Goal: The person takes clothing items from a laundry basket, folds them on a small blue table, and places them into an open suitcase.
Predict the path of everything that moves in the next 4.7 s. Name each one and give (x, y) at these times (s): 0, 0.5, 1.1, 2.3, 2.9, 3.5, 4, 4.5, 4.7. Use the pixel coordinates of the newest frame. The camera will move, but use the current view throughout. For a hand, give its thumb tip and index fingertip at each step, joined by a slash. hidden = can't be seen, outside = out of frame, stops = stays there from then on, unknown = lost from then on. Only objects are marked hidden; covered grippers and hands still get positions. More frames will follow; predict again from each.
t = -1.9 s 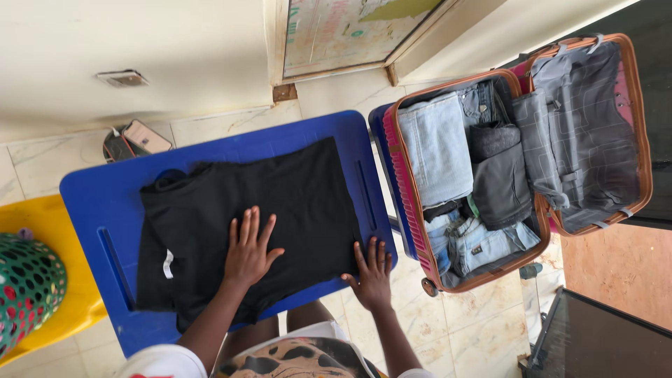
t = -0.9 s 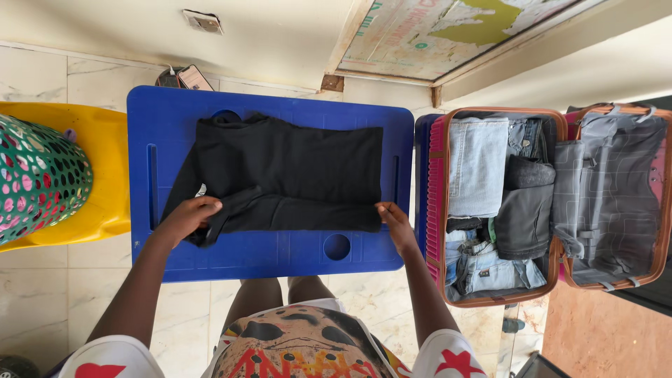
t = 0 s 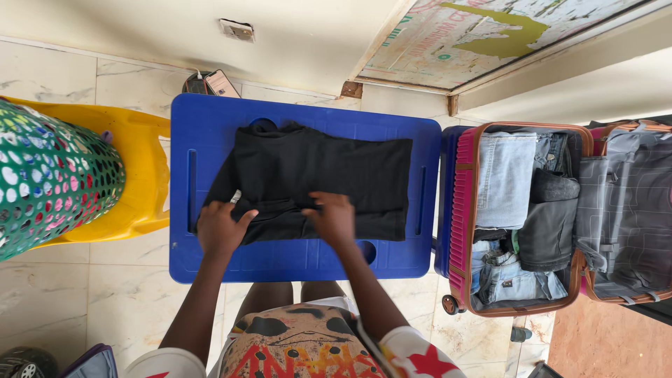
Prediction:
black t-shirt with white logo: (310, 186) (308, 182) (310, 177) (309, 184) (303, 178) (302, 176) (307, 174) (310, 171) (314, 175)
left hand: (255, 213)/(232, 206) (249, 223)/(245, 209) (233, 231)/(244, 223) (242, 154)/(235, 166) (247, 158)/(229, 143) (228, 145)/(215, 128) (269, 119)/(267, 107) (274, 107)/(276, 89) (301, 137)/(309, 109)
right hand: (305, 213)/(314, 195) (288, 215)/(295, 200) (325, 224)/(322, 213) (272, 169)/(264, 158) (265, 141)/(265, 127) (276, 133)/(260, 117) (296, 123)/(295, 111) (363, 146)/(370, 130) (382, 151)/(389, 141)

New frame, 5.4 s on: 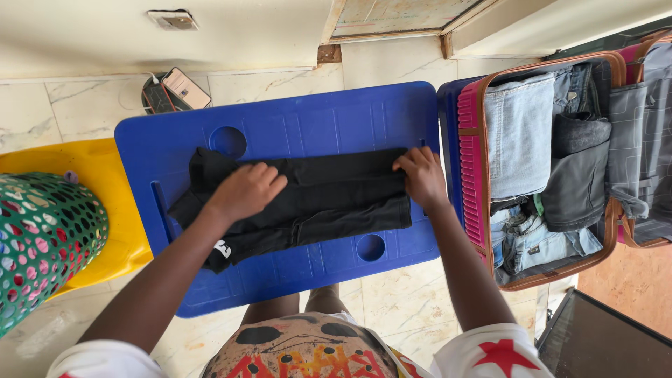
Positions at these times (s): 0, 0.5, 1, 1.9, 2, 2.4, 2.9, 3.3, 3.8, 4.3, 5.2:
black t-shirt with white logo: (299, 203) (300, 207) (302, 213) (298, 214) (298, 214) (301, 214) (302, 212) (302, 213) (300, 204) (317, 202) (311, 221)
left hand: (271, 188)/(273, 185) (265, 199)/(272, 183) (225, 200)/(231, 189) (215, 218)/(214, 212) (219, 221)/(220, 214) (216, 197)/(217, 194) (219, 187)/(201, 190) (208, 179)/(197, 182) (258, 191)/(245, 161) (400, 173)/(421, 146) (371, 183)/(369, 182)
right hand: (413, 172)/(397, 166) (393, 177)/(398, 156) (282, 211)/(276, 193) (285, 205)/(286, 199) (286, 206)/(287, 199) (275, 206)/(281, 197) (281, 185)/(286, 177) (281, 187)/(284, 179) (371, 176)/(396, 148) (394, 218)/(423, 211) (366, 242)/(367, 219)

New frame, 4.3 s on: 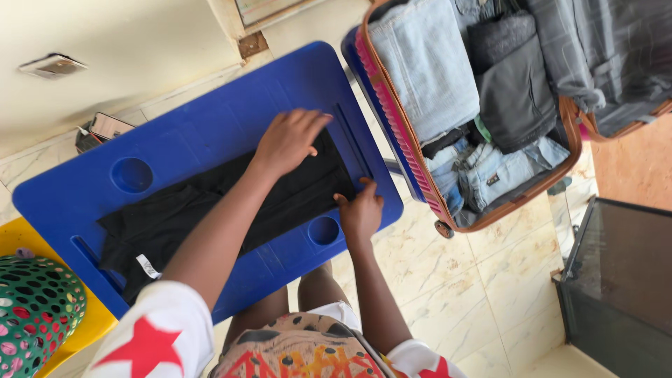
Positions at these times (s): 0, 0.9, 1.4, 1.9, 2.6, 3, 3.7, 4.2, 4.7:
black t-shirt with white logo: (239, 208) (229, 230) (216, 231) (222, 229) (243, 219) (238, 214) (240, 215) (239, 228) (225, 245)
left hand: (316, 152)/(324, 118) (286, 172)/(284, 171) (253, 187)/(277, 172) (266, 167)/(284, 143) (265, 155)/(275, 158) (229, 169)/(237, 172) (264, 175)/(263, 145) (228, 190)/(236, 182) (208, 224)/(184, 201)
right hand: (334, 200)/(362, 184) (301, 233)/(293, 210) (291, 241)/(273, 214) (300, 222)/(321, 200) (315, 238)/(316, 227) (270, 254)/(262, 229) (288, 228)/(312, 207) (287, 257)/(286, 248) (244, 272)/(259, 244)

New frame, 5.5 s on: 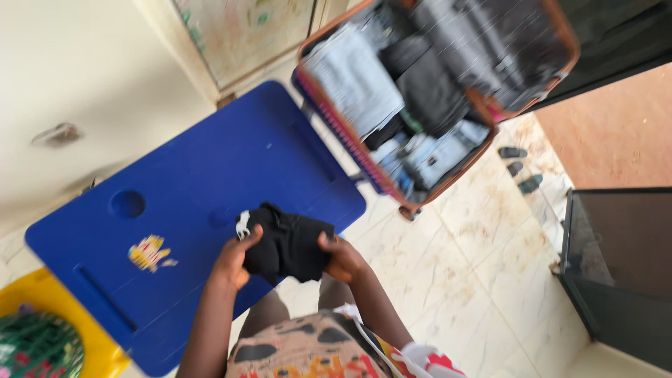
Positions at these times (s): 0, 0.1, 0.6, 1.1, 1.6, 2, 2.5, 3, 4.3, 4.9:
black t-shirt with white logo: (286, 245) (307, 243) (385, 219) (406, 140) (385, 10) (365, 35) (378, 26) (371, 39) (374, 32) (363, 43)
left hand: (257, 229)/(263, 226) (287, 234)/(290, 224) (379, 215)/(374, 206) (411, 139)/(397, 130) (400, 8)/outside (366, 32)/(351, 34) (398, 17)/outside (392, 31)/(370, 15) (383, 52)/(380, 21) (384, 34)/(368, 13)
right hand: (318, 240)/(309, 230) (338, 244)/(332, 224) (437, 214)/(431, 189) (466, 111)/(458, 93) outside (404, 1)/outside (413, 5)/outside (395, 26)/(387, 10) (404, 33)/(404, 21) (383, 36)/(377, 11)

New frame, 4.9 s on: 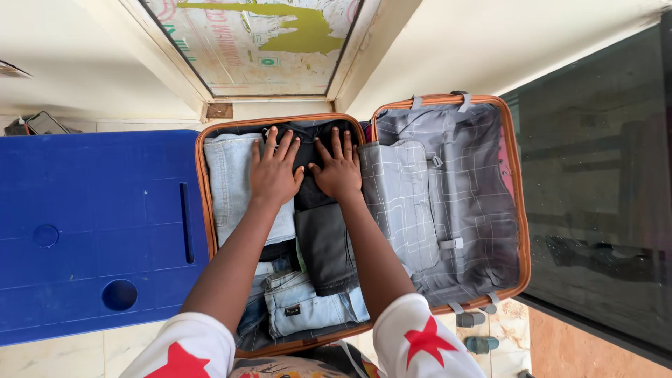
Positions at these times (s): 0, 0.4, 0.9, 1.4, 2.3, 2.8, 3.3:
black t-shirt with white logo: (309, 152) (304, 149) (321, 153) (324, 149) (328, 154) stops
left hand: (303, 167)/(297, 139) (294, 180)/(277, 148) (273, 193)/(245, 169) (288, 202)/(266, 170) (262, 166)/(248, 144) (261, 179)/(236, 152) (240, 286)/(241, 261)
right hand: (309, 165)/(318, 138) (308, 165)/(315, 141) (292, 162)/(298, 139) (281, 172)/(278, 148) (257, 170)/(256, 147) (260, 212)/(268, 184) (246, 294)/(260, 262)

